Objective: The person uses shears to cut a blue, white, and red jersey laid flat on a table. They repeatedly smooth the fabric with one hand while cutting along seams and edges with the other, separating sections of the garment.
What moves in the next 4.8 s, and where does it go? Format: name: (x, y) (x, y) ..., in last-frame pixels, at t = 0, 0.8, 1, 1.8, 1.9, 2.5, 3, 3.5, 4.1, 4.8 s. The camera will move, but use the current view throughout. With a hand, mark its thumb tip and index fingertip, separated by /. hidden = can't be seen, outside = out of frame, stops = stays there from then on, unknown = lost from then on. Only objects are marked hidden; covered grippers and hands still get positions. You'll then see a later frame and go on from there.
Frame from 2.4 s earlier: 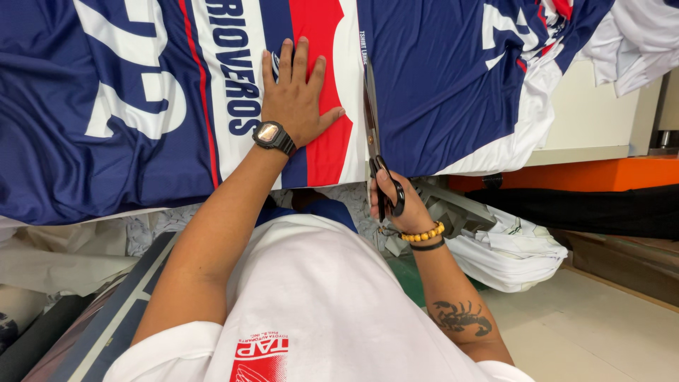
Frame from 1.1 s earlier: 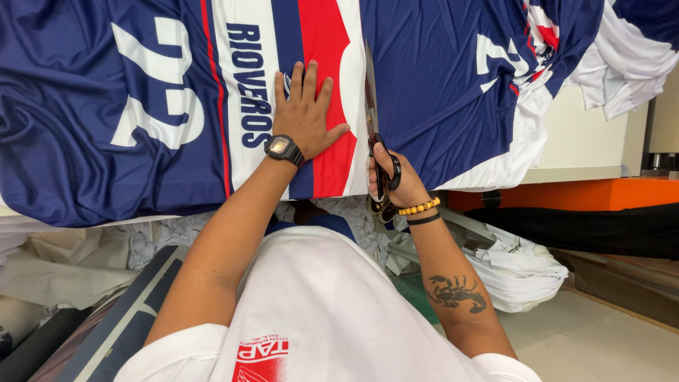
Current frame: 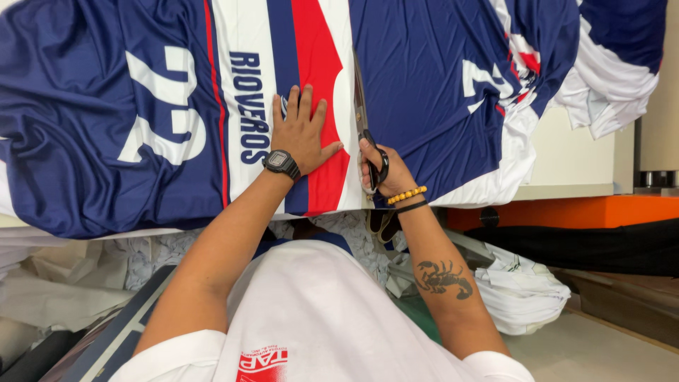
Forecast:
black-handled tailor's shears: (365, 132) (359, 100) (357, 101) (356, 88) (357, 83) (355, 71) (352, 50) (348, 37) (345, 23) (343, 11)
left hand: (342, 145)/(322, 98) (315, 81)/(288, 34) (314, 81)/(286, 33) (314, 80)/(285, 32) (314, 80)/(285, 31) (313, 75)/(283, 26) (311, 76)/(282, 26) (308, 74)/(279, 24) (307, 71)/(277, 20) (306, 68)/(275, 17)
right hand: (365, 139)/(364, 161) (362, 104)/(358, 133) (361, 103)/(355, 132) (360, 91)/(356, 121) (360, 83)/(356, 114) (356, 72)/(355, 101) (355, 50)/(352, 83) (351, 38)/(349, 72) (346, 23)/(347, 57) (340, 5)/(344, 41)

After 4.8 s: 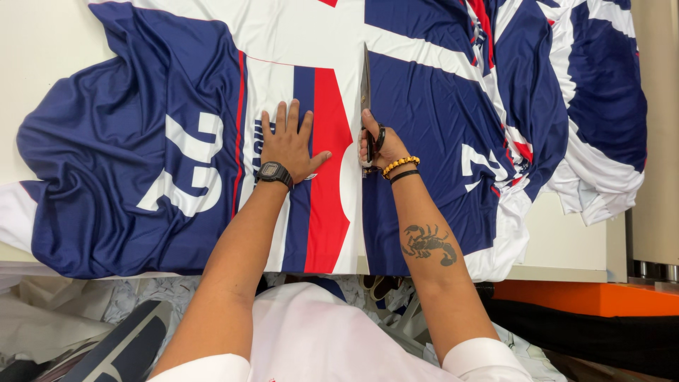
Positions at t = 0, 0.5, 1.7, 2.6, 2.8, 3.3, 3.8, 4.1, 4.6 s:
black-handled tailor's shears: (367, 112) (367, 97) (369, 72) (394, 112) (436, 155) (434, 200) (429, 191) (437, 170) (414, 4)
blue, white and red jersey fabric: (331, 122) (331, 122) (331, 122) (331, 122) (331, 122) (325, 150) (317, 132) (322, 111) (317, 76)
left hand: (329, 155)/(308, 112) (329, 154)/(308, 111) (330, 155)/(307, 112) (327, 150)/(307, 105) (325, 158)/(306, 114) (274, 187)/(252, 142) (251, 208)/(218, 166) (240, 183)/(209, 145) (243, 155)/(211, 122)
right hand: (366, 109)/(366, 135) (364, 95)/(365, 121) (369, 63)/(367, 95) (385, 136)/(399, 138) (417, 188)/(444, 176) (421, 236)/(444, 222) (418, 224)/(444, 211) (422, 202)/(442, 191) (401, 28)/(413, 35)

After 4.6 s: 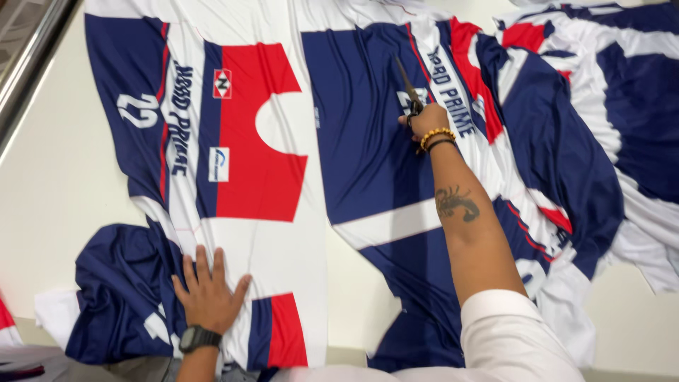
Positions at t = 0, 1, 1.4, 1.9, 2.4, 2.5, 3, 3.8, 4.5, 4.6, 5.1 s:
black-handled tailor's shears: (413, 98) (413, 187) (380, 356) outside (361, 378) (359, 364) (350, 321) (349, 319) (348, 296) (347, 295) (343, 277)
blue, white and red jersey fabric: (313, 191) (306, 205) (313, 240) (336, 262) (329, 274) stops
left hand: (247, 275)/(217, 248) (245, 278)/(210, 254) (327, 298)/(316, 264) (436, 350)/(440, 308) (307, 310)/(287, 264) (307, 312)/(287, 266) stops
right hand: (403, 121)/(418, 124) (406, 205)/(410, 215) outside outside outside outside (352, 353)/(351, 365) (347, 349)/(353, 364) (346, 321)/(351, 336) (345, 321)/(350, 336) (348, 294)/(347, 312)

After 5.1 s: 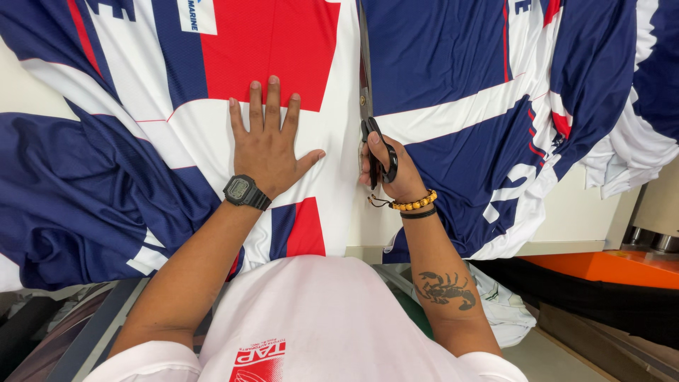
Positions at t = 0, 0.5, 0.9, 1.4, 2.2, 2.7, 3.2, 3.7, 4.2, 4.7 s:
black-handled tailor's shears: (368, 111) (368, 102) (371, 92) (373, 70) (370, 39) (368, 30) (368, 14) outside outside outside
left hand: (321, 153)/(295, 93) (336, 63)/outside (327, 46)/outside (328, 44)/outside (324, 43)/outside (325, 42)/outside (325, 40)/outside (326, 36)/outside (325, 31)/outside (323, 23)/outside
right hand: (375, 133)/(364, 154) (376, 120)/(366, 145) (374, 110)/(369, 134) (380, 83)/(370, 113) (380, 50)/(368, 87) (375, 42)/(365, 79) (372, 21)/(365, 59) outside/(370, 40) outside/(369, 21) outside/(367, 1)

